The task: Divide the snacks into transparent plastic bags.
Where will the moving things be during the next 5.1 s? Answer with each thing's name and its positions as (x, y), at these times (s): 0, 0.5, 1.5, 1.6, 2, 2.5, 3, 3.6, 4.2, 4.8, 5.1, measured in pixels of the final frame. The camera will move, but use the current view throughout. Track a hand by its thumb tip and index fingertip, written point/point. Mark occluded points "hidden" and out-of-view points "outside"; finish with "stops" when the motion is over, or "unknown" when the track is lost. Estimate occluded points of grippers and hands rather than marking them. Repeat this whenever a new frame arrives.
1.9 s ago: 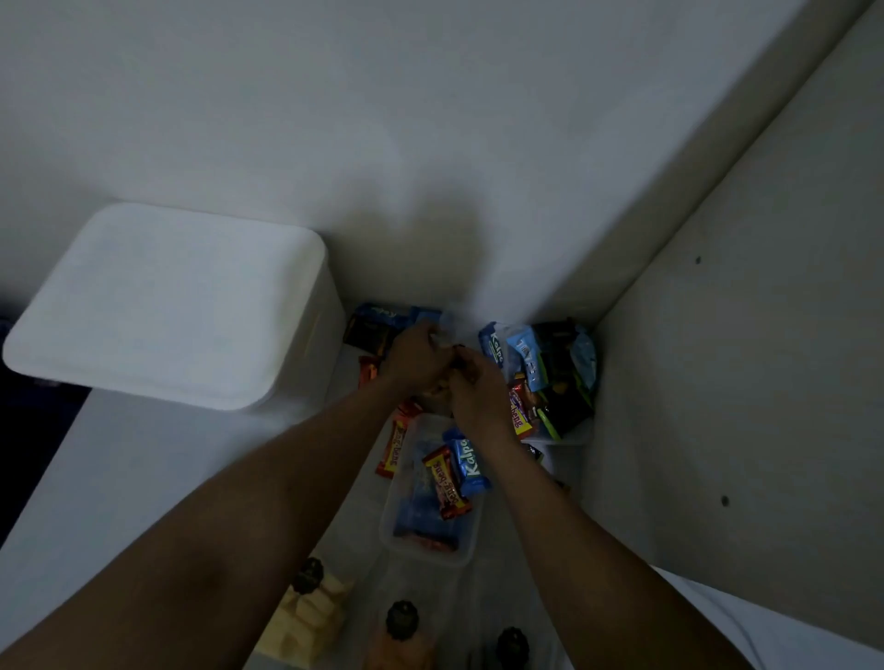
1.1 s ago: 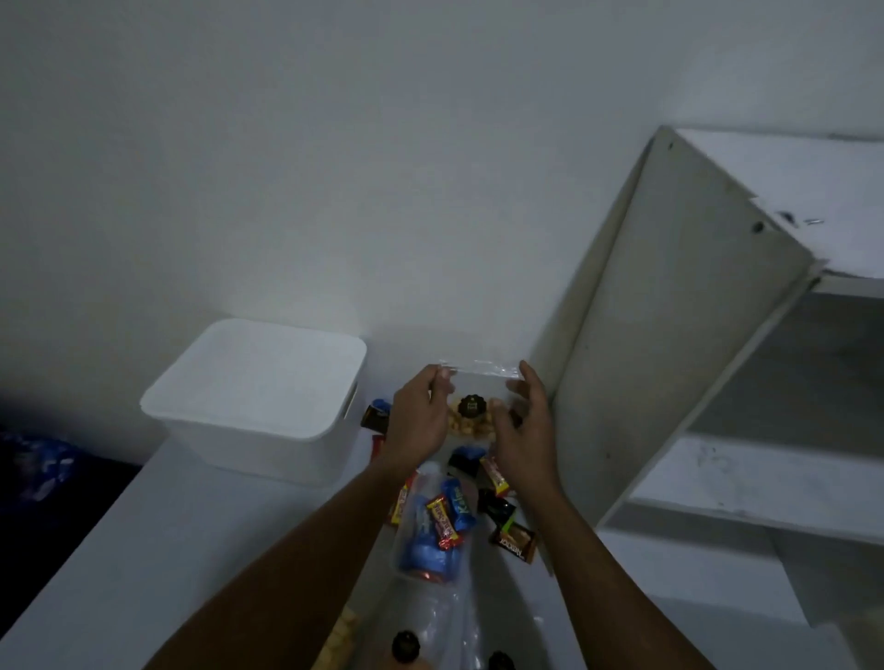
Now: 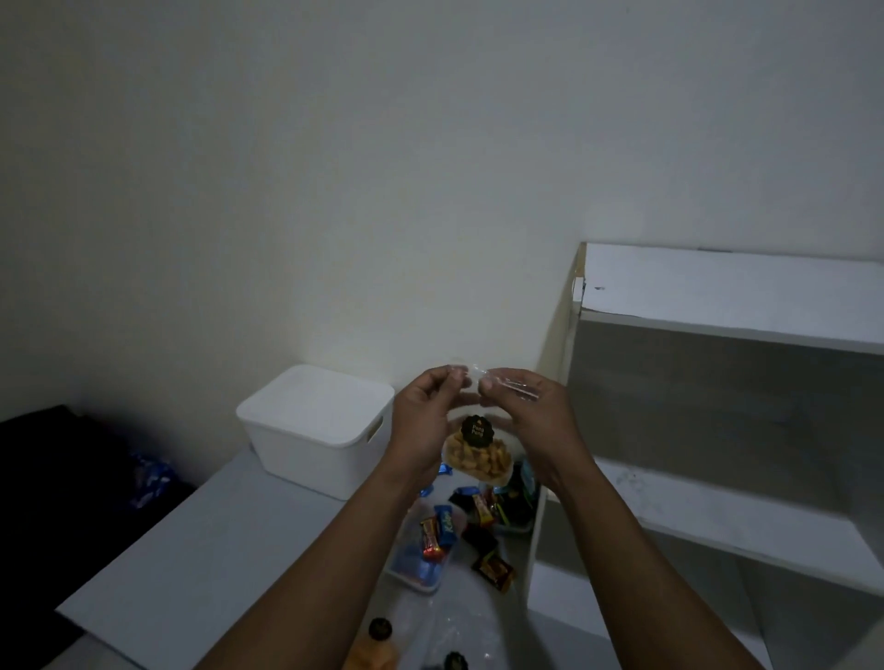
clear bag of golden-brown snacks: (478, 439) (481, 452) (477, 444) (475, 444) (483, 439) (486, 433) (492, 427) (497, 434) (492, 430) (492, 418) (493, 414)
left hand: (460, 372)/(471, 373) (466, 376)/(476, 383) (455, 366)/(467, 373) (451, 364)/(463, 375) (466, 368)/(474, 372) (481, 362)/(484, 364) (474, 357)/(478, 363) (479, 363)/(487, 375) (466, 353)/(479, 370) (458, 339)/(468, 359) (461, 334)/(467, 355)
right hand: (483, 383)/(484, 377) (484, 384)/(479, 383) (478, 368)/(474, 370) (477, 370)/(473, 372) (487, 365)/(480, 369) (499, 357)/(491, 360) (524, 350)/(513, 352) (491, 370)/(490, 367) (496, 361)/(495, 358) (521, 346)/(510, 345) (526, 341)/(511, 347)

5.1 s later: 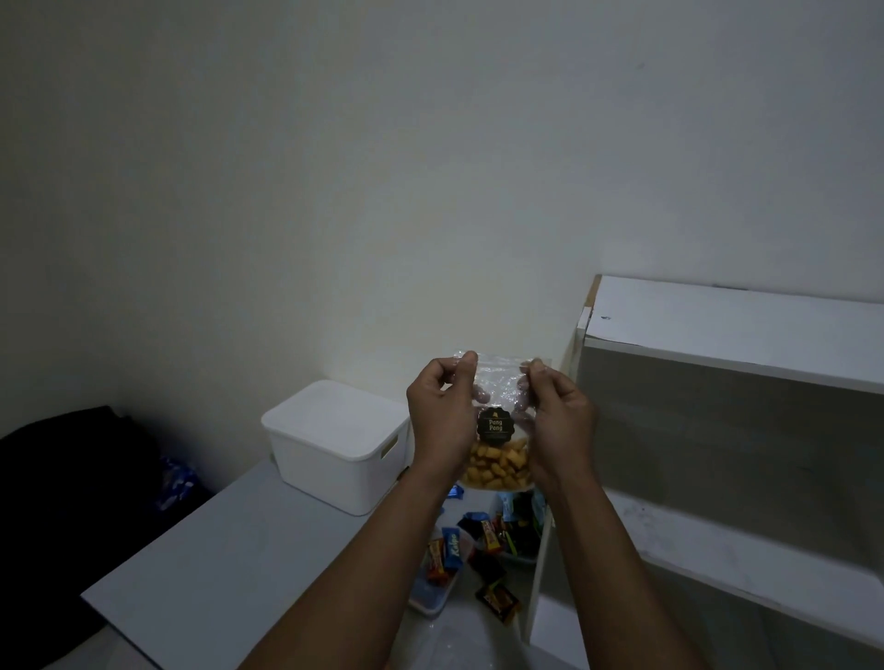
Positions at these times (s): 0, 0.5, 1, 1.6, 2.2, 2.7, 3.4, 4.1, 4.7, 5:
clear bag of golden-brown snacks: (497, 432) (503, 436) (506, 439) (502, 435) (491, 516) (480, 587) (493, 615) (505, 603) (492, 610) (487, 612)
left hand: (471, 354)/(475, 375) (470, 356)/(484, 368) (489, 361)/(500, 373) (473, 357)/(478, 377) (462, 446)/(465, 467) (474, 546)/(479, 546) (485, 584)/(491, 593) (499, 606)/(510, 592) (486, 597)/(489, 591) (479, 592)/(484, 599)
right hand: (532, 364)/(517, 369) (506, 369)/(507, 374) (505, 368)/(496, 373) (512, 372)/(509, 378) (512, 464)/(495, 462) (497, 563)/(481, 565) (499, 583)/(490, 599) (509, 603)/(501, 587) (497, 619)/(489, 594) (493, 607)/(484, 603)

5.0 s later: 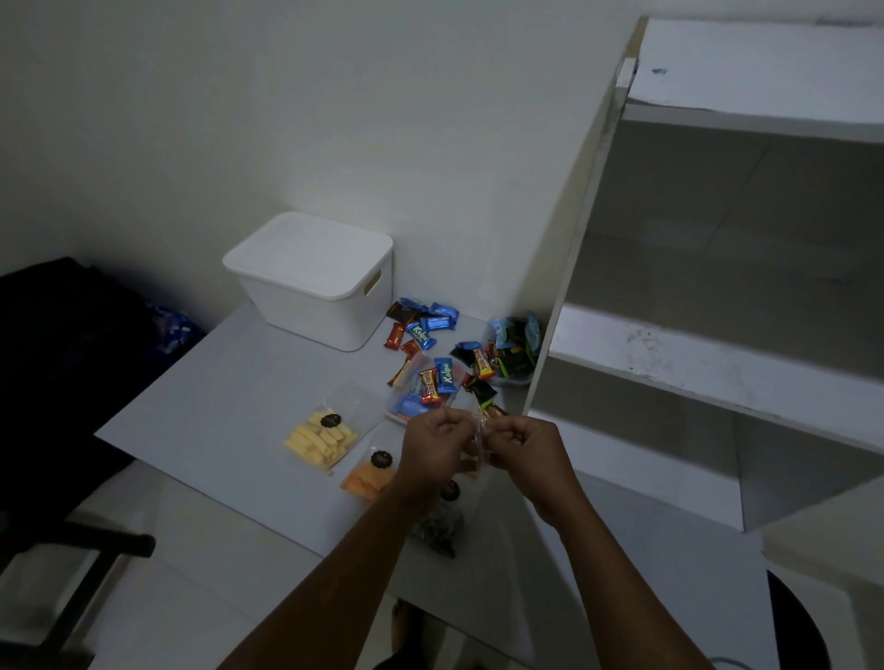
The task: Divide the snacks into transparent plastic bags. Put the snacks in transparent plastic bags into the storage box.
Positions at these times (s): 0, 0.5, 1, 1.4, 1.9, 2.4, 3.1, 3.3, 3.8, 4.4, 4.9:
clear bag of golden-brown snacks: (479, 442) (476, 445) (499, 492) (511, 527) (517, 531) (506, 531) (495, 517) (492, 513) (484, 504) stops
white storage box lid: (309, 253) (309, 253) (309, 253) (309, 253) (309, 253) (309, 253) (309, 253) (309, 253) (306, 251) (290, 223) (288, 223)
left hand: (471, 422)/(476, 427) (461, 416)/(467, 424) (481, 483)/(490, 471) (504, 531)/(495, 501) (501, 533)/(496, 541) (492, 521)/(493, 495) (339, 308)/(328, 281) (329, 298)/(323, 259) (324, 301)/(330, 270) (307, 234)/(311, 226) (300, 244)/(304, 232)
right hand: (486, 433)/(477, 431) (489, 419)/(475, 424) (559, 443)/(532, 462) (520, 544)/(539, 514) (521, 564)/(517, 568) (515, 521)/(517, 504) (368, 328)/(380, 316) (341, 313)/(365, 301) (321, 305)/(353, 284) (324, 309)/(351, 287) (336, 241)/(346, 241)

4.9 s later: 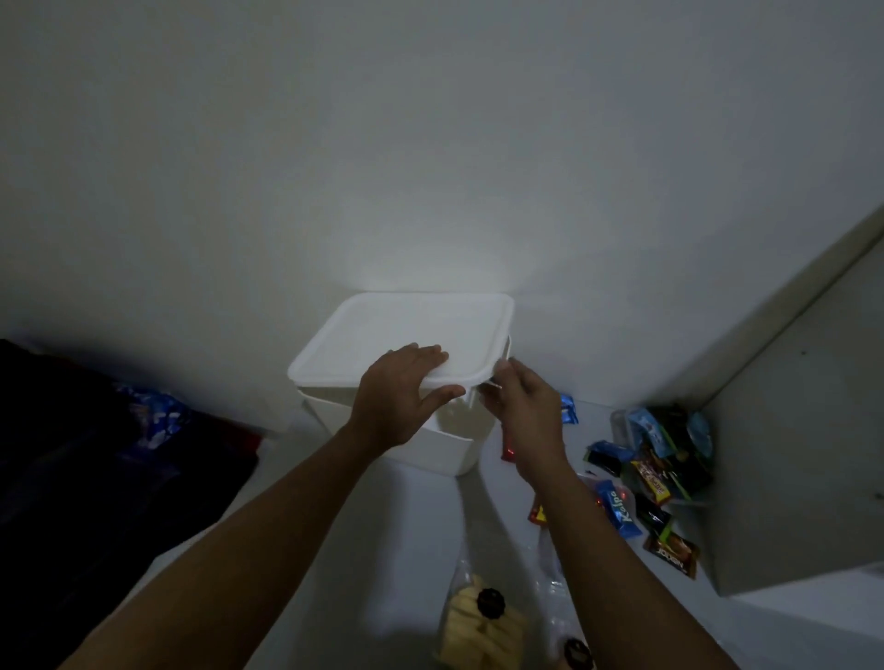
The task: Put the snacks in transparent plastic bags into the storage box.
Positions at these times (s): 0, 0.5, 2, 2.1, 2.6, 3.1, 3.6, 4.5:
clear bag of yellow wafer sticks: (485, 622) (485, 622) (485, 622) (485, 622) (485, 622) (502, 627) (481, 611) (487, 578)
clear bag of orange snacks: (573, 652) (573, 652) (573, 652) (573, 652) (573, 652) outside outside (564, 587)
white storage box lid: (407, 338) (411, 341) (325, 549) (327, 549) (322, 549) (338, 550) stops
left hand: (457, 383)/(438, 353) (362, 381)/(309, 356) (292, 615)/(229, 579) (298, 612)/(251, 573) (338, 617)/(308, 558) (530, 639)/(501, 576) (517, 664)/(509, 592) (511, 600)/(485, 533)
right hand: (497, 368)/(497, 360) (458, 390)/(495, 348) (400, 612)/(413, 572) (405, 613)/(413, 589) (428, 599)/(425, 575) (583, 654)/(596, 643) outside/(605, 660) (590, 596)/(593, 561)

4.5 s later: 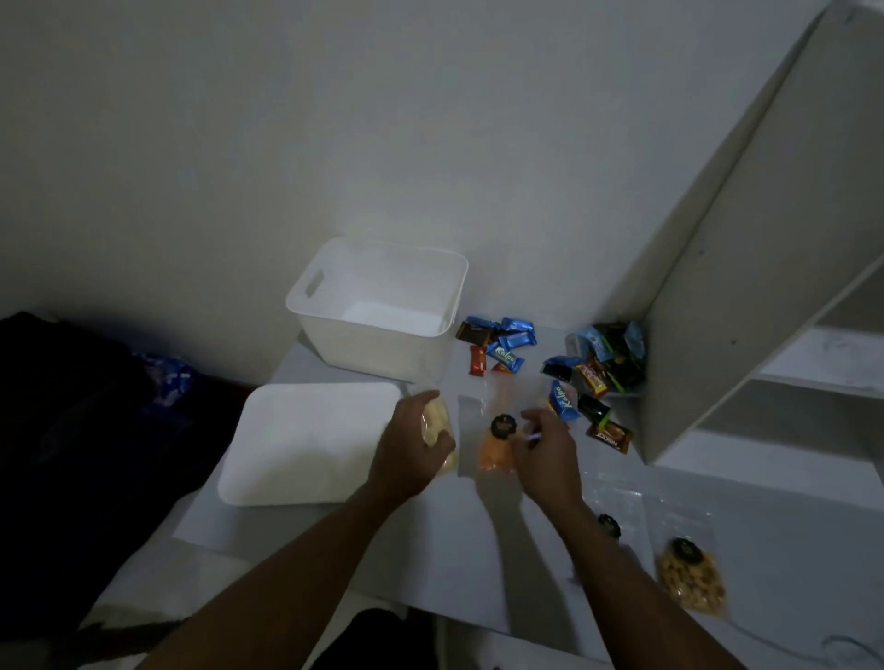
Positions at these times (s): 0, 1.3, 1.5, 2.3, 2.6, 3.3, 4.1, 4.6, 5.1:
clear bag of golden-brown snacks: (688, 561) (688, 561) (688, 561) (688, 561) (688, 561) (688, 561) (670, 568) (676, 536) (612, 423)
clear bag of yellow wafer sticks: (438, 426) (392, 313) (411, 295) (444, 310) (451, 302) (433, 304) stops
clear bag of orange snacks: (501, 437) (406, 307) (416, 288) (437, 274) hidden hidden hidden hidden hidden
clear bag of dark snacks: (612, 532) (612, 532) (612, 532) (612, 532) (612, 532) (612, 532) (582, 543) (588, 525) (529, 445)
left hand: (454, 436)/(435, 393) (387, 285)/(380, 292) (400, 286)/(396, 286) (435, 317)/(438, 306) (441, 303)/(444, 279) (618, 495)/(598, 470) (584, 569)/(587, 544) (593, 553)/(613, 532) (547, 450)/(544, 451)
right hand: (518, 436)/(522, 414) (424, 287)/(423, 305) (427, 286)/(424, 306) (442, 268)/(454, 271) (472, 279)/(484, 281) (677, 517)/(683, 515) (676, 587)/(693, 573) (680, 547)/(686, 538) (610, 447)/(620, 411)

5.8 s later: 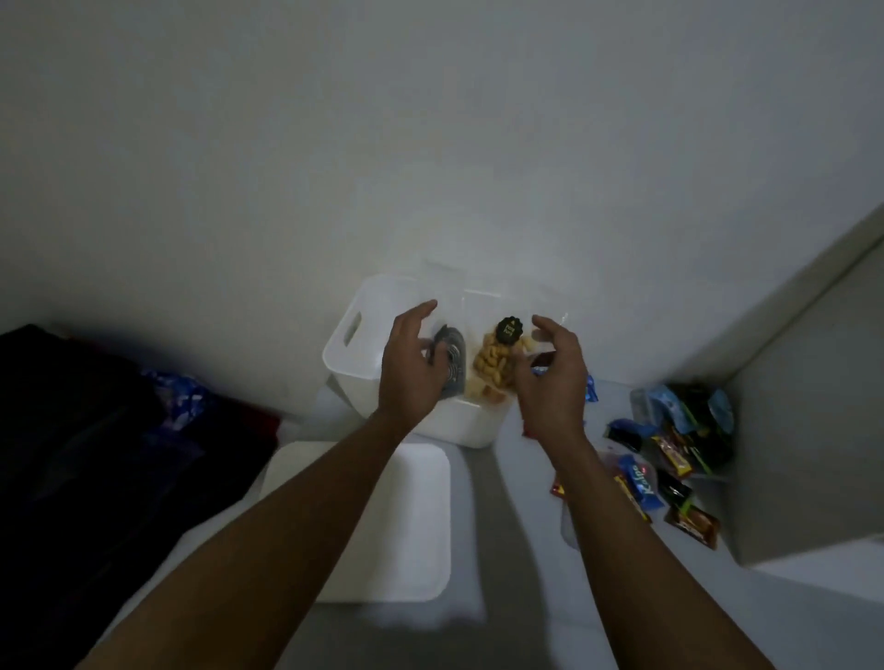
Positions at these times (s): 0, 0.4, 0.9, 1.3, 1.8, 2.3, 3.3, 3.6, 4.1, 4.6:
clear bag of golden-brown snacks: (506, 345) (471, 349) (471, 376) (472, 384) (490, 388) (504, 391) stops
clear bag of dark snacks: (447, 348) (444, 334) (447, 372) (456, 386) (474, 398) (491, 397) (480, 396) stops
clear tub of blue and red wrapped snacks: (622, 490) (622, 490) (622, 490) (622, 490) (622, 490) (622, 490) (618, 504) (623, 493) (608, 475) (587, 522)
clear tub of black and blue wrapped snacks: (687, 426) (687, 426) (687, 426) (687, 426) (687, 426) (687, 426) (685, 424) (676, 421) (692, 403) (692, 424)
left hand: (441, 338)/(432, 302) (436, 321)/(423, 316) (452, 357)/(435, 366) (471, 368)/(466, 382) (481, 390)/(488, 381) (503, 372)/(505, 364) (606, 496)/(590, 478) (598, 483)/(586, 480) (591, 470)/(580, 461) (557, 511)/(548, 505)
right hand: (521, 349)/(531, 318) (489, 333)/(487, 324) (477, 363)/(480, 362) (469, 386)/(477, 390) (503, 369)/(504, 362) (522, 389)/(523, 382) (696, 467)/(684, 470) (708, 443)/(689, 472) (710, 436)/(717, 442) (730, 464)/(752, 460)

